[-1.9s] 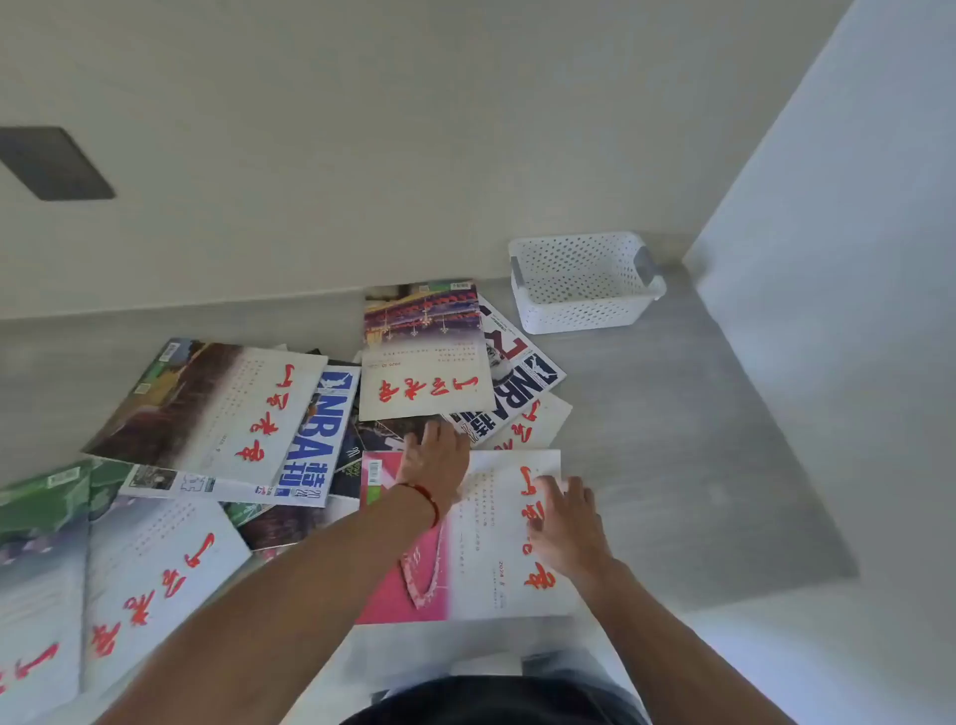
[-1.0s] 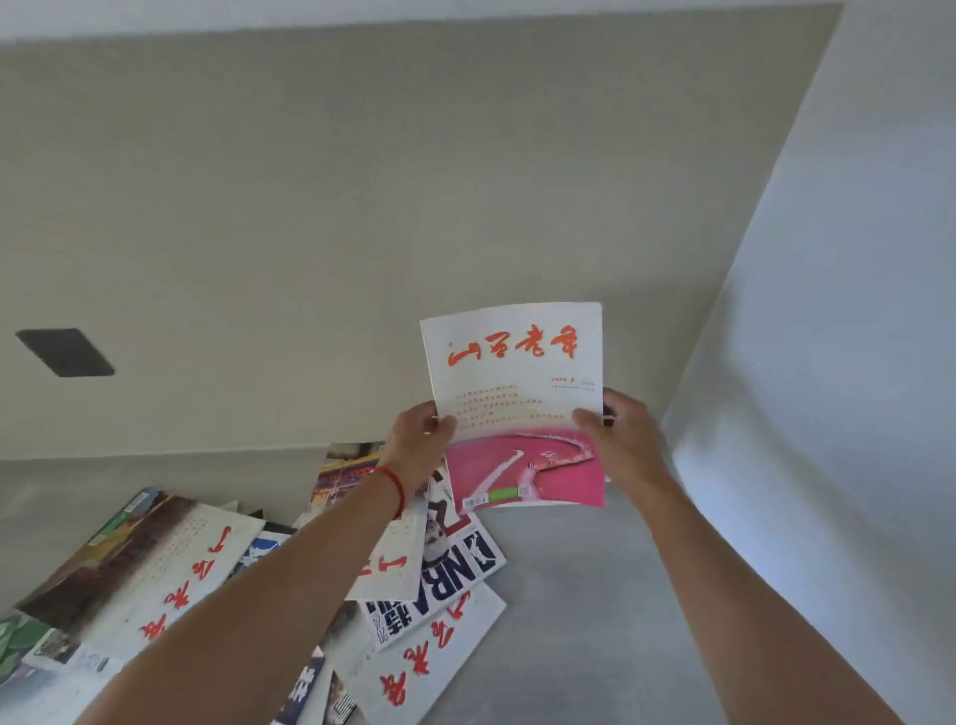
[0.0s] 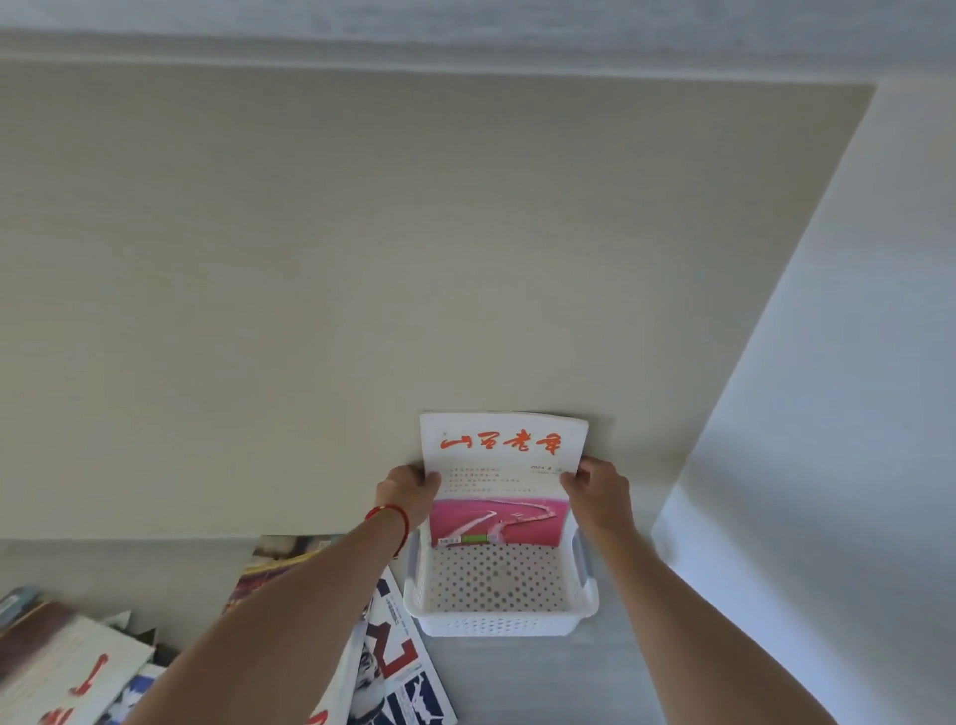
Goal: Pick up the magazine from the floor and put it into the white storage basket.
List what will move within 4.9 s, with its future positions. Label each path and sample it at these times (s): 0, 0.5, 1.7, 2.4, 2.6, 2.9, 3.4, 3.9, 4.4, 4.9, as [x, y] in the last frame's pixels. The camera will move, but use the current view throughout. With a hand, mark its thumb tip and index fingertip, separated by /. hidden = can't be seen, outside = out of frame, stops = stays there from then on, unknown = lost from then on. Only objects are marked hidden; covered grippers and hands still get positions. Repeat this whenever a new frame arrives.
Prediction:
white magazine with purple night scene: [276, 576] [276, 576] outside outside outside outside [483, 476] [500, 493] [504, 491] [497, 484]
left hand: [433, 473]/[433, 480] [431, 471]/[430, 491] outside outside outside [319, 693]/[325, 673] [372, 503]/[388, 489] [425, 497]/[426, 490] [431, 478]/[425, 484] [428, 497]/[419, 480]
right hand: [571, 477]/[563, 475] [564, 472]/[580, 467] outside outside outside outside [571, 500]/[566, 505] [581, 502]/[573, 502] [582, 496]/[574, 512] [564, 507]/[570, 483]

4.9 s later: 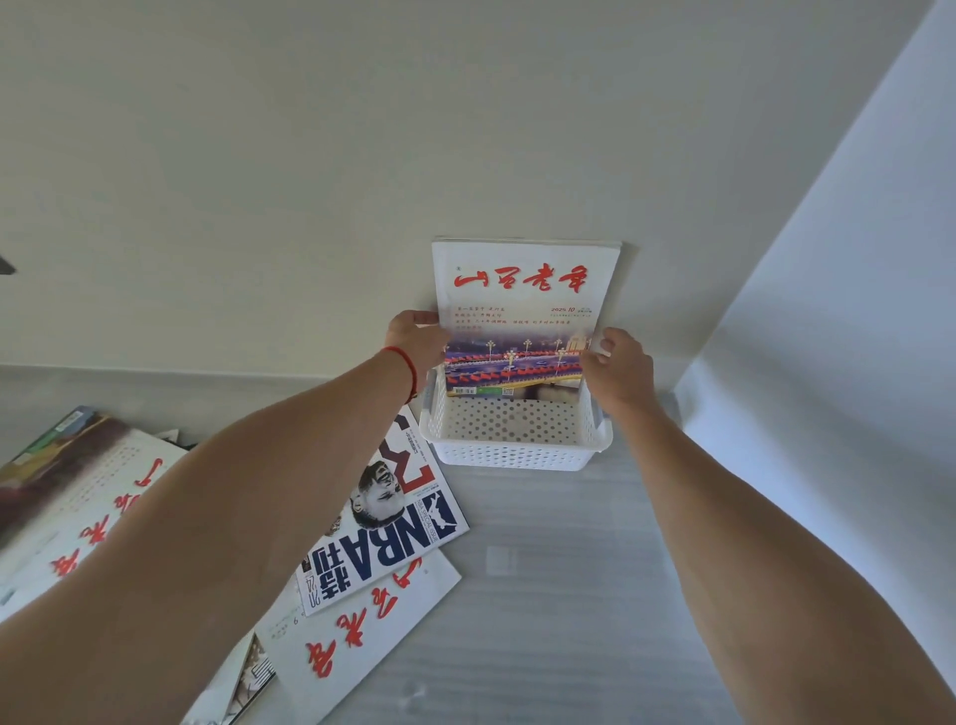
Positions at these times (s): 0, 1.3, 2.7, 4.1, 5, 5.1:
white NBA magazine with red 3: [373, 501] [411, 668] [522, 312] [529, 327] stops
white magazine with brown landscape: [344, 628] [344, 628] [344, 628] [344, 628] [369, 590] [364, 632]
left hand: [446, 339]/[438, 323] [389, 637]/[400, 560] [431, 326]/[445, 319] [384, 373]/[404, 347] [229, 605]/[263, 566] [274, 610]/[299, 544]
right hand: [588, 354]/[597, 333] [537, 660]/[495, 581] [599, 304]/[590, 311] [572, 396]/[570, 366] [382, 702]/[325, 647] [426, 704]/[359, 674]

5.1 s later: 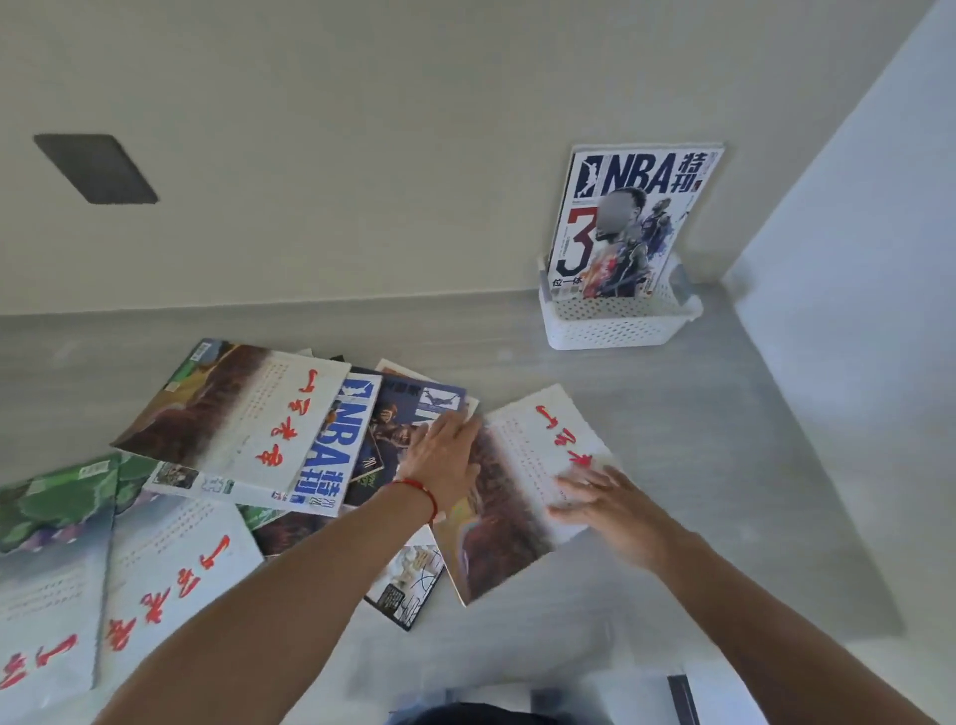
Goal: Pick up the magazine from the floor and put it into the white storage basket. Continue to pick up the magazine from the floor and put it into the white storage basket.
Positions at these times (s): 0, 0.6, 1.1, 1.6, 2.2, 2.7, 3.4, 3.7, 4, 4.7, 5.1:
white magazine with brown landscape: [515, 490] [584, 509] [634, 376] [659, 193] [631, 233] stops
white magazine with brown landscape: [236, 413] [236, 413] [236, 413] [236, 413] [236, 413] [236, 413] [252, 408] [312, 426] [333, 433] [387, 484] [481, 418]
left hand: [476, 462]/[477, 415] [531, 454]/[549, 440] [553, 361]/[556, 353] [577, 215]/[581, 203] [562, 242]/[553, 240] [555, 291]/[565, 277] [313, 465]/[301, 428] [369, 499]/[379, 443] [342, 419]/[332, 377] [356, 433]/[342, 428] [422, 385]/[424, 381]
right hand: [607, 510]/[546, 502] [646, 497]/[662, 476] [687, 357]/[679, 346] [718, 192]/[713, 199] [686, 230]/[686, 233] [704, 268]/[699, 250] [387, 452]/[373, 447] [392, 458]/[397, 440] [417, 483]/[430, 449] [470, 468]/[509, 445] [546, 429]/[540, 409]

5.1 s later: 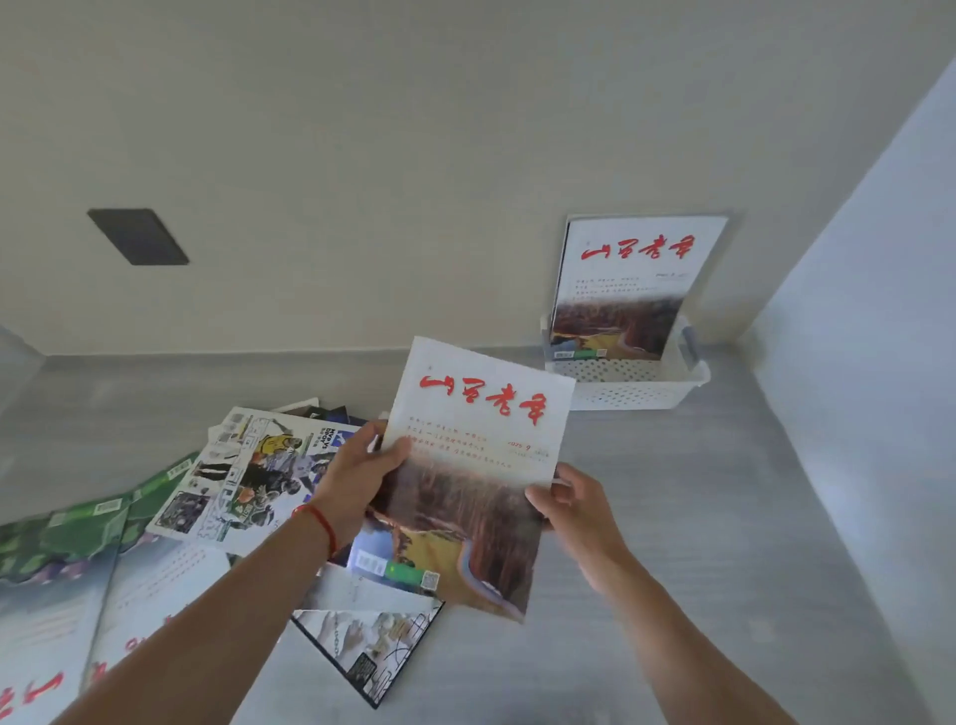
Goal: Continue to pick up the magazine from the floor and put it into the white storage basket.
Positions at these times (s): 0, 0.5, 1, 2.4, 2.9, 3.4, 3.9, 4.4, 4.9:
white magazine with brown landscape: [465, 478] [648, 268] [632, 294] [629, 289] [629, 289] [629, 289] [629, 289] [629, 289] hidden
white NBA magazine with blue title: [261, 481] [261, 481] [261, 481] [276, 481] [412, 512] [427, 546] [542, 435] [665, 252] [635, 288]
left hand: [405, 444]/[407, 439] [564, 289]/[573, 272] [561, 298]/[564, 298] [342, 508]/[336, 454] [407, 498]/[423, 456] [413, 476]/[417, 468] [485, 405]/[490, 384] [575, 276]/[581, 273] [557, 300]/[564, 310]
right hand: [528, 494]/[524, 472] [720, 270]/[719, 279] [700, 290]/[697, 296] [438, 512]/[426, 489] [455, 571]/[490, 521] [518, 584]/[560, 529] [617, 465]/[617, 452] [747, 256]/[749, 250] [704, 284]/[702, 280]

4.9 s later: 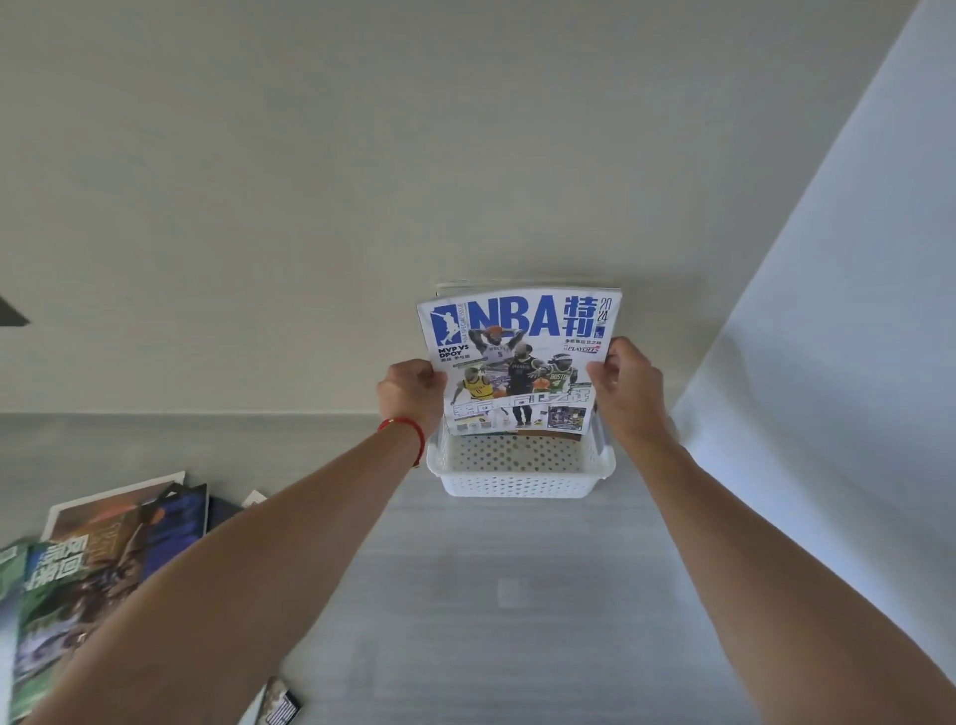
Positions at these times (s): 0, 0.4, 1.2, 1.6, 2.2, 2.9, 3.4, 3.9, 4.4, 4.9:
green and brown NBA magazine: [97, 583] [97, 583] [120, 582] [134, 616] [256, 685] [295, 652] [493, 377] [524, 370] stops
left hand: [431, 378]/[441, 388] [447, 371]/[455, 377] [141, 630]/[161, 580] [195, 682]/[214, 601] [214, 660]/[218, 578] [227, 660]/[223, 628] [396, 399]/[392, 406] [441, 376]/[446, 384] [446, 382]/[431, 385] [432, 405]/[429, 385]
right hand: [596, 364]/[595, 359] [594, 374]/[598, 361] [347, 611]/[327, 585] [198, 655]/[234, 591] [316, 688]/[378, 626] [347, 665]/[347, 664] [554, 396]/[553, 390] [574, 377]/[582, 386] [580, 378]/[587, 385] [574, 414]/[590, 388]

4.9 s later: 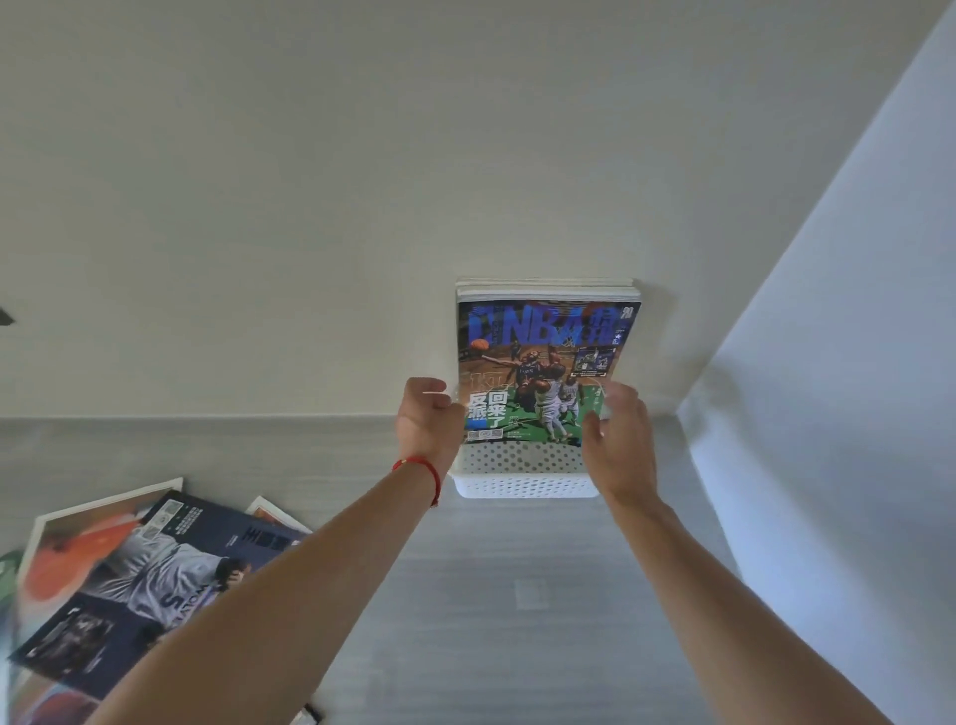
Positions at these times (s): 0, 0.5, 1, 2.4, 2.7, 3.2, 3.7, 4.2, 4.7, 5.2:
navy NBA magazine: [157, 590] [157, 590] [195, 625] [432, 556] [513, 357] [529, 373] [539, 373] [554, 370] stops
white magazine with brown landscape: [60, 707] [60, 707] [60, 707] [60, 707] [60, 707] [60, 707] [60, 707] [60, 707] [67, 710] outside
left hand: [446, 407]/[443, 386] [190, 608]/[212, 582] [174, 672]/[197, 609] [333, 566]/[336, 547] [408, 390]/[411, 388] [446, 382]/[454, 387] [462, 384]/[454, 378] [302, 575]/[319, 551] [105, 690]/[130, 621] [207, 678]/[220, 577]
right hand: [591, 414]/[606, 388] [300, 635]/[290, 618] [234, 671]/[279, 621] [506, 557]/[502, 544] [594, 369]/[598, 368] [600, 371]/[603, 372] [597, 398]/[602, 377] [506, 511]/[500, 474] outside/[161, 702] outside/[274, 706]

